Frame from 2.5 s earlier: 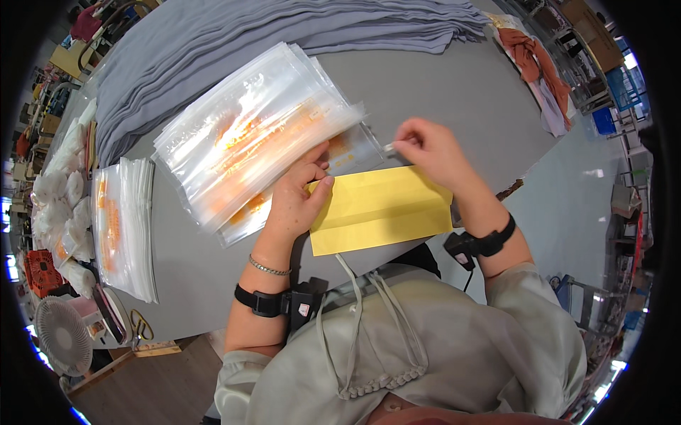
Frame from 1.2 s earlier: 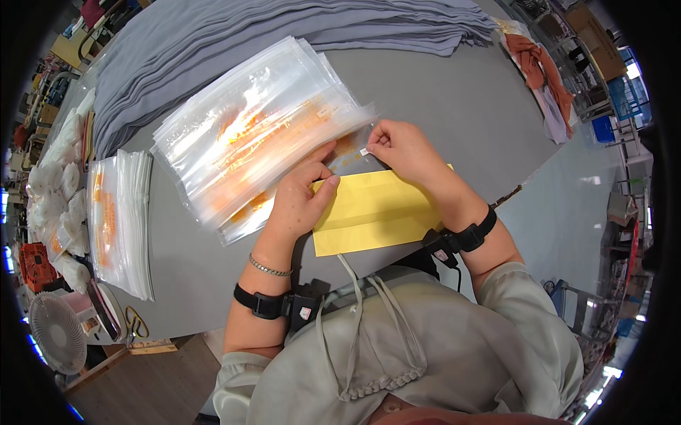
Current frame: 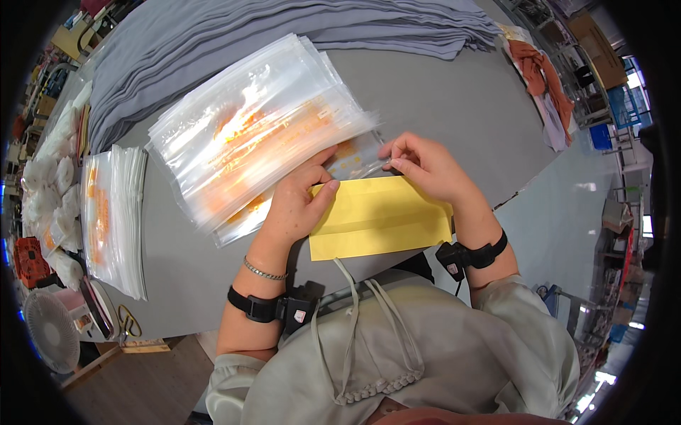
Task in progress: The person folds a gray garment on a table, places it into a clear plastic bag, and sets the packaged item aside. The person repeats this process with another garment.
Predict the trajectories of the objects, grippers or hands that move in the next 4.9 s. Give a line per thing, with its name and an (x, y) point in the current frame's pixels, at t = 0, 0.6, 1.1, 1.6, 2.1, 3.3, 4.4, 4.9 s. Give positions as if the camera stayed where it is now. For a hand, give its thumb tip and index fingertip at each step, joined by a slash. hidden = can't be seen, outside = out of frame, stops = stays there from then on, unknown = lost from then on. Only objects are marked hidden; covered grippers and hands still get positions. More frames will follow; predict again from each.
yellow sticker sheet: (380, 218) (378, 219) (378, 220) (378, 223) (377, 223) (377, 204) (373, 201) (378, 178)
left hand: (333, 183)/(329, 187) (333, 184)/(328, 187) (334, 184)/(329, 188) (334, 184)/(327, 188) (334, 184)/(328, 187) (324, 170)/(319, 172) (325, 174)/(327, 169) (314, 165)/(316, 162)
right hand: (393, 157)/(394, 155) (371, 150)/(373, 147) (378, 154)/(378, 144) (389, 167)/(376, 154) (392, 164)/(379, 154) (404, 190)/(398, 155) (394, 189)/(379, 162) (442, 147)/(438, 135)

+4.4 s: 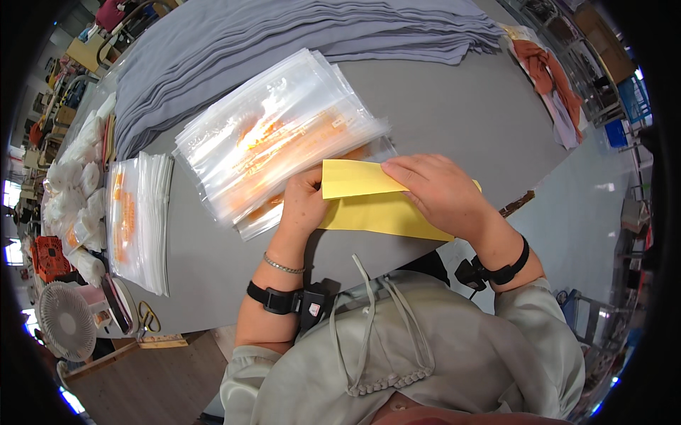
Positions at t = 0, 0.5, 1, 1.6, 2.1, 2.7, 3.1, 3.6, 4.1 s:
yellow sticker sheet: (385, 202) (391, 181) (391, 189) (395, 197) (390, 214) (386, 215) (391, 207) stops
left hand: (341, 177)/(343, 174) (330, 170)/(333, 167) (329, 175)/(331, 164) (333, 173)/(337, 165) (339, 181)/(337, 170) (337, 179)/(337, 179) (336, 176)/(336, 177) (332, 175)/(331, 173) (331, 174)/(329, 172)
right hand: (404, 189)/(389, 164) (451, 149)/(448, 139) (456, 171)/(451, 164) (471, 183)/(455, 184) (361, 185)/(364, 171) (359, 184)/(368, 184) (448, 186)/(452, 186) (455, 190)/(457, 186) (456, 190)/(457, 185)

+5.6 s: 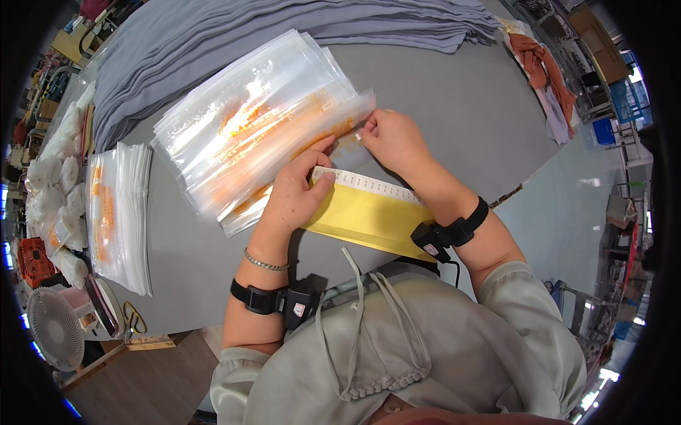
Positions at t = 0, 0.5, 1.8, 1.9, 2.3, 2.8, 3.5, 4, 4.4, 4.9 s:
yellow sticker sheet: (370, 214) (374, 215) (380, 204) (379, 204) (381, 203) (377, 205) (375, 206) (382, 206) stops
small white sticker: hidden hidden (447, 193) (447, 192) (462, 162) (367, 139) (368, 139) (368, 138) hidden hidden
left hand: (331, 176)/(328, 170) (331, 175)/(328, 168) (316, 165)/(319, 160) (317, 164)/(319, 160) (322, 167)/(324, 161) (327, 169)/(325, 166) (328, 170)/(325, 165) (329, 170)/(326, 167) (326, 168)/(325, 162) (321, 164)/(322, 161)
right hand: (363, 133)/(370, 130) (381, 143)/(382, 139) (451, 198)/(450, 187) (452, 195)/(452, 187) (464, 162)/(466, 162) (371, 134)/(378, 132) (385, 133)/(381, 128) (387, 139)/(383, 137) (386, 104)/(386, 98) (447, 190)/(442, 181)

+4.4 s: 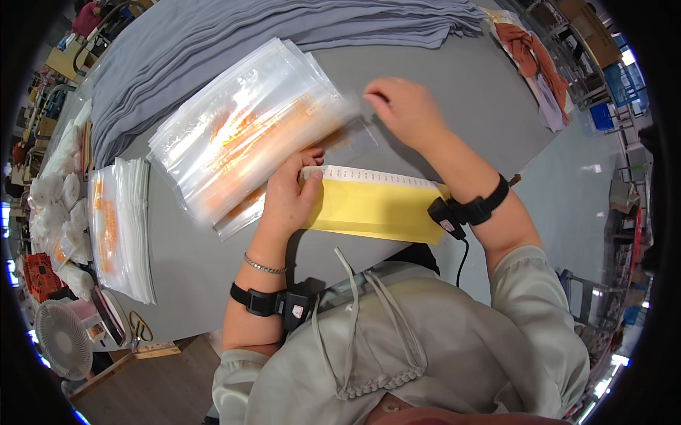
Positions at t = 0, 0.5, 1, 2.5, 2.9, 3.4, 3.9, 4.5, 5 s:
small white sticker: hidden hidden (444, 153) (353, 138) (354, 137) hidden hidden hidden hidden
small white sticker: hidden hidden hidden hidden hidden hidden hidden (430, 198) (353, 134)
right hand: (370, 104)/(370, 98) (439, 186)/(434, 177) (442, 157)/(443, 155) (372, 145)/(371, 136) (368, 135)/(367, 133) (374, 92)/(366, 93) (434, 190)/(429, 182) (436, 195)/(438, 190) (360, 131)/(364, 130)

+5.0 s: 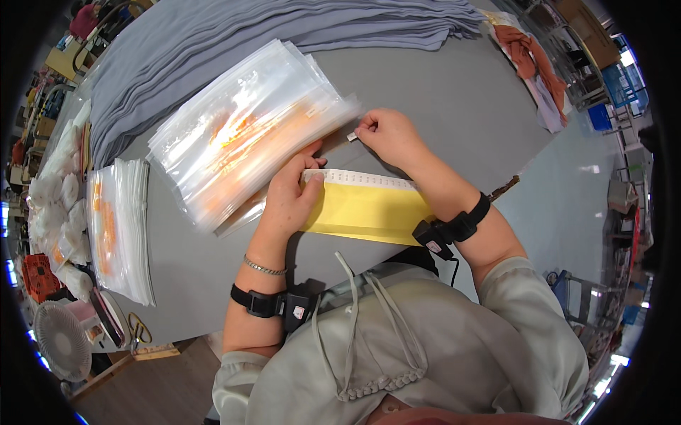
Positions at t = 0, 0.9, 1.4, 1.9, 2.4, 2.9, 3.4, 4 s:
yellow sticker sheet: (367, 207) (366, 208) (378, 210) (376, 186) (458, 112) (504, 68) stops
left hand: (319, 175)/(316, 172) (320, 175)/(317, 172) (321, 177)/(318, 175) (304, 169)/(300, 165) (288, 172)/(287, 142) (176, 235)/(166, 218) (188, 195)/(171, 180) (250, 236)/(228, 206)
right hand: (359, 132)/(364, 131) (365, 138)/(370, 127) (367, 135)/(368, 130) (424, 172)/(414, 148) (512, 131)/(507, 128) (509, 105)/(515, 98) (322, 121)/(310, 94) (358, 150)/(344, 131)

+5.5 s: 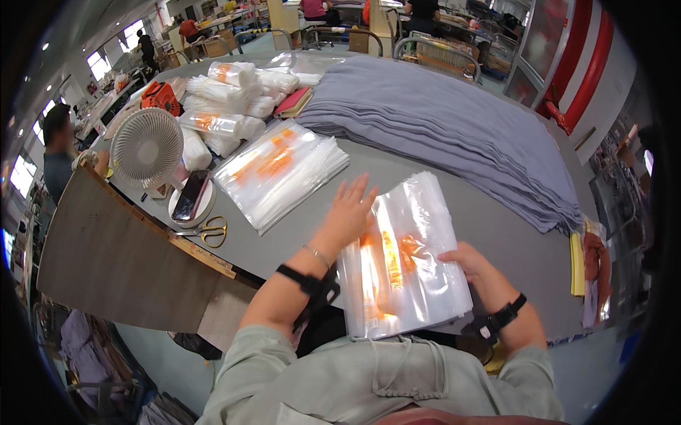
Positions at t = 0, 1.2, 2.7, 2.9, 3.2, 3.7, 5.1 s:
stack of clear plastic bags: (402, 258) (279, 166) stops
gray garment: (447, 106) (447, 106) (447, 106) (447, 106) (457, 111) (444, 115) (392, 218)
left hand: (370, 214)/(375, 193) (241, 186)/(225, 180) (339, 269)/(338, 251) (337, 273)/(338, 253) (399, 204)/(404, 193) (431, 116)/(433, 124) (290, 199)/(293, 195)
right hand: (439, 254)/(431, 247) (286, 168)/(288, 170) unknown

